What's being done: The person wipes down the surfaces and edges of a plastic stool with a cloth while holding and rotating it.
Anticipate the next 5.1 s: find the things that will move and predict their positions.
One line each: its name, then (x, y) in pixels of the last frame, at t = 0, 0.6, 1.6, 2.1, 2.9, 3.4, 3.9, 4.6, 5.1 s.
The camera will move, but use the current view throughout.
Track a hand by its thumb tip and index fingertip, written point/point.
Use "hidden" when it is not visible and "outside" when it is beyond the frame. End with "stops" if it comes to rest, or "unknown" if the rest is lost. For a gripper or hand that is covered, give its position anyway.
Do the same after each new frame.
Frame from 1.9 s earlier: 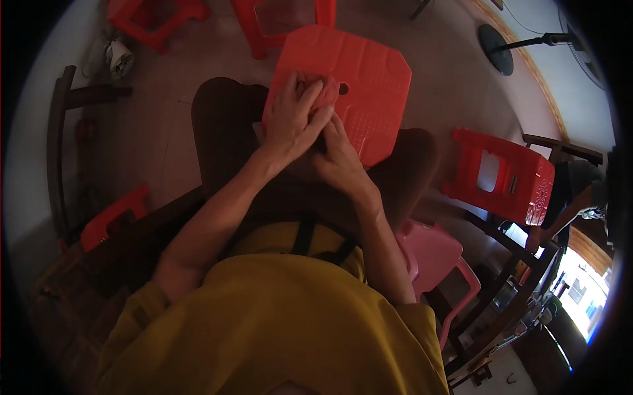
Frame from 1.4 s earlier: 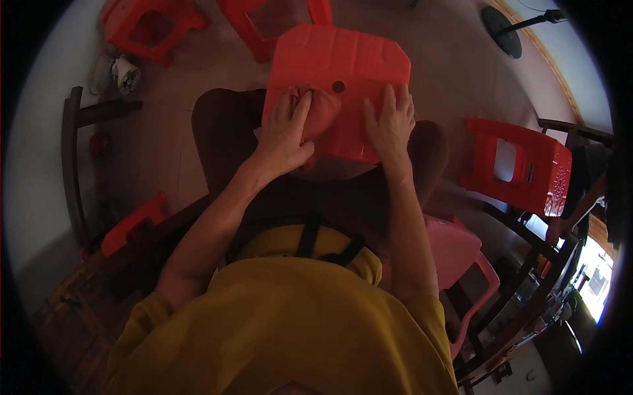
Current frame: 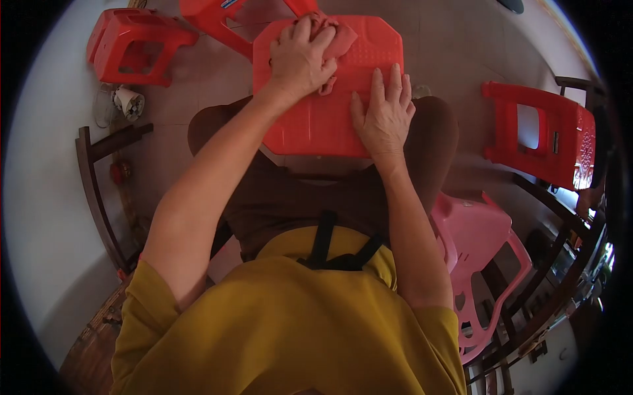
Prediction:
red plastic stool: (328, 84) (323, 84) (325, 83) (326, 84) (321, 89) (292, 100) (307, 94) (330, 81) (325, 77)
pinkish-red cloth: (328, 43) (274, 53) (333, 23) (285, 24) (289, 111) (317, 118) (314, 124) (314, 132) (286, 100)
left hand: (325, 49)/(324, 22) (271, 67)/(271, 39) (332, 35)/(331, 6) (285, 33)/(287, 7) (292, 113)/(279, 87) (262, 117)/(311, 100) (282, 130)/(286, 117) (258, 106)/(269, 105) (251, 101)/(269, 105)
right hand: (355, 97)/(378, 73) (356, 96)/(377, 71) (365, 94)/(383, 72) (379, 93)/(399, 75) (373, 98)/(394, 76) (303, 136)/(334, 84) (308, 149)/(296, 120) (312, 149)/(295, 127) (282, 110)/(263, 97)

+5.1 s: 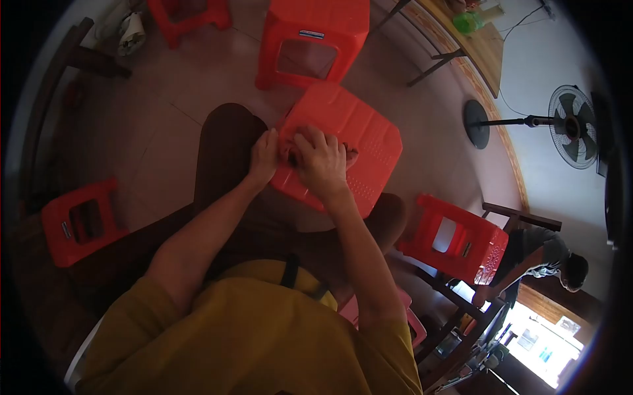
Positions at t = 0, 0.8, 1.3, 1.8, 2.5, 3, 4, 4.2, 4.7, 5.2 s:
pinkish-red cloth: (312, 151) (382, 165) (307, 196) (294, 191) (343, 130) (375, 129) (328, 197) (339, 190) (376, 196) (353, 186)
right hand: (302, 156)/(297, 137) (373, 169)/(375, 149) (300, 201)/(297, 183) (292, 200)/(284, 174) (333, 135)/(334, 110) (365, 134)/(374, 111) (325, 209)/(322, 184) (338, 195)/(336, 173) (369, 198)/(376, 180) (350, 189)/(351, 172)

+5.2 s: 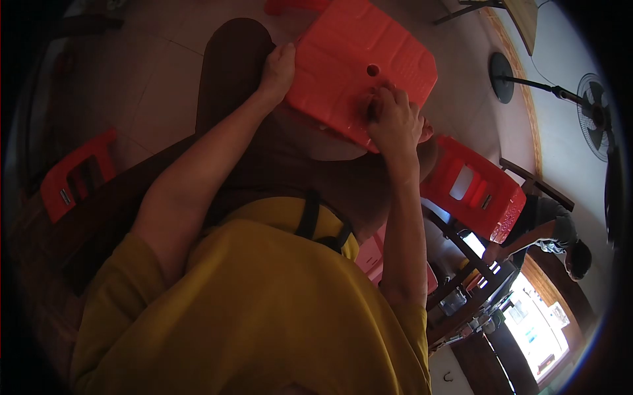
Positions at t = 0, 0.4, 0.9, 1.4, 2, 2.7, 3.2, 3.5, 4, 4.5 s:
pinkish-red cloth: (383, 111) (359, 147) (367, 77) (358, 105) (359, 141) (379, 99) (383, 109) (375, 110) (372, 107) (348, 114)
right hand: (380, 114)/(382, 95) (357, 152)/(349, 131) (358, 79)/(355, 52) (352, 111)/(358, 98) (355, 157)/(352, 127) (361, 120)/(383, 80) (402, 102)/(427, 91) (388, 109)/(415, 89) (402, 108)/(406, 76) (319, 144)/(336, 102)

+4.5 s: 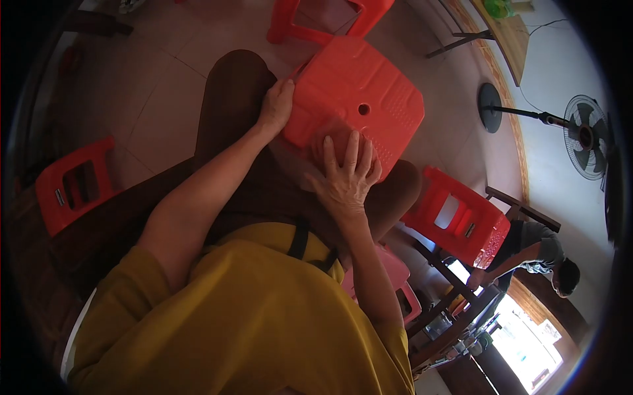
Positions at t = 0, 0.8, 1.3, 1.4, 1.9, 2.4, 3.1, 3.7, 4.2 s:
pinkish-red cloth: (339, 150) (371, 125) (318, 79) (320, 78) (391, 118) (381, 137) (398, 87) (391, 103) (379, 126)
left hand: (289, 80)/(295, 88) (290, 81)/(296, 87) (291, 79)/(299, 86) (291, 76)/(300, 84) (289, 81)/(294, 91) (288, 79)/(295, 85) (303, 81)/(302, 87) stops
right hand: (311, 176)/(328, 139) (368, 141)/(377, 104) (321, 86)/(321, 56) (319, 90)/(325, 66) (389, 128)/(392, 106) (377, 148)/(387, 124) (397, 95)/(404, 75) (393, 112)/(396, 93) (377, 140)/(382, 117)

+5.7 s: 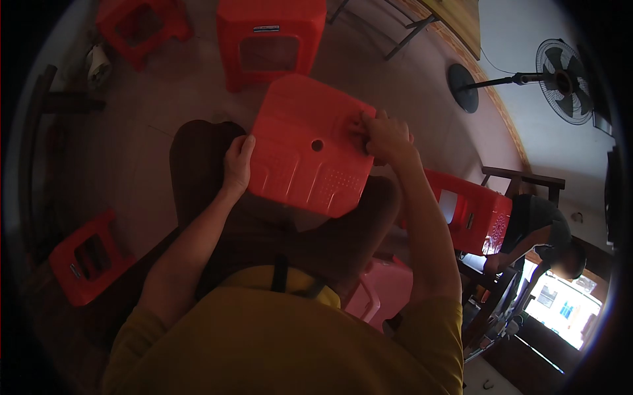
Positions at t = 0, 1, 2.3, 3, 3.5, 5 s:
pinkish-red cloth: (365, 129) (361, 178) (295, 178) (319, 174) (336, 132) (282, 137)
left hand: (250, 135)/(255, 138) (250, 134)/(255, 136) (245, 134)/(254, 136) (248, 145)/(240, 132) (251, 145)/(242, 132) (250, 144)/(251, 139)
right hand: (373, 143)/(366, 121) (363, 195)/(363, 170) (294, 191)/(294, 155) (323, 189)/(322, 152) (340, 145)/(339, 103) (281, 152)/(284, 127)

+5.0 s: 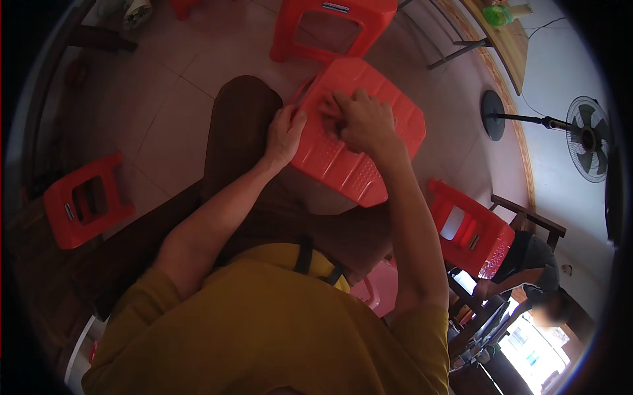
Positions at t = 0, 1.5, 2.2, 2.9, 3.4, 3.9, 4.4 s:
pinkish-red cloth: (338, 115) (401, 111) (386, 152) (418, 179) (416, 125) (412, 127) (409, 151)
right hand: (334, 129)/(342, 106) (403, 119)/(404, 100) (387, 164)/(385, 140) (424, 186)/(421, 163) (420, 140)/(423, 113) (417, 138)/(415, 117) (411, 161)/(405, 134)

